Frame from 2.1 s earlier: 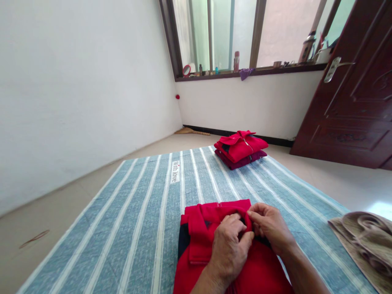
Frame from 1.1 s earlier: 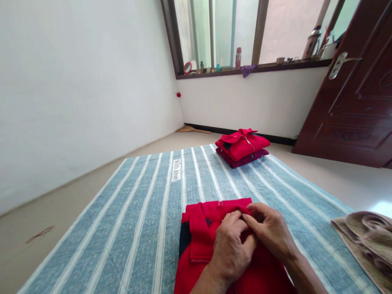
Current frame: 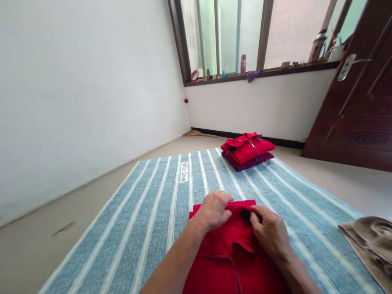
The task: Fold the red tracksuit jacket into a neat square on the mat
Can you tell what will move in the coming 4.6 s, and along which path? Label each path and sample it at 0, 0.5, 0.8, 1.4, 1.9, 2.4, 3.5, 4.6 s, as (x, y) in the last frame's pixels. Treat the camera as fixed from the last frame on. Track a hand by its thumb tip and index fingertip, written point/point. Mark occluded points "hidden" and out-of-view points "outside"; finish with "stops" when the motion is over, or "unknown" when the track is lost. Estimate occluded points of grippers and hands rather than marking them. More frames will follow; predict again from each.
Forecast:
left hand: (227, 213)/(232, 206) (231, 213)/(232, 216) (231, 208)/(230, 215) (230, 208)/(229, 215) (229, 214)/(228, 214) (218, 213)/(219, 211) (218, 211)/(221, 210) (221, 201)/(219, 201)
right hand: (253, 213)/(246, 210) (253, 211)/(247, 210) (252, 211)/(246, 209) (249, 208)/(248, 209) (243, 204)/(241, 206) (242, 203)/(241, 206) (222, 240)/(215, 231) unknown

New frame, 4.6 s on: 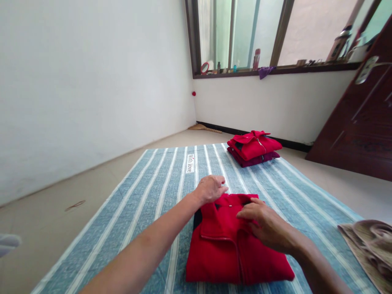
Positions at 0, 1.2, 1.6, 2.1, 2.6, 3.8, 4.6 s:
left hand: (225, 192)/(223, 191) (232, 236)/(231, 230) (224, 237)/(232, 233) (237, 240)/(240, 237) (234, 234)/(241, 236) (235, 233)/(239, 235) (221, 248)/(230, 231)

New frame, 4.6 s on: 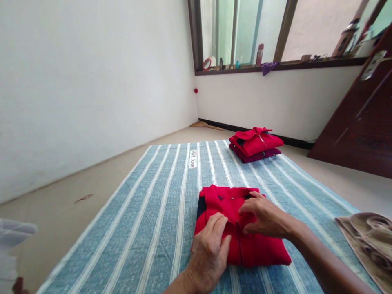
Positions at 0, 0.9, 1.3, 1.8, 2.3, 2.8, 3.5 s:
red tracksuit jacket: (238, 227) (236, 227) (236, 227) (236, 227) (235, 227) (236, 222) (252, 202)
left hand: (222, 235)/(230, 219) (226, 251)/(229, 234) (240, 263)/(237, 248) (199, 210)/(196, 213) (208, 205)/(203, 210) (212, 207)/(210, 204) (225, 189)/(223, 181)
right hand: (245, 232)/(248, 227) (244, 232)/(242, 222) (257, 219)/(255, 212) (271, 211)/(271, 210) (260, 209)/(261, 220) (257, 209)/(262, 218) (271, 191)/(267, 188)

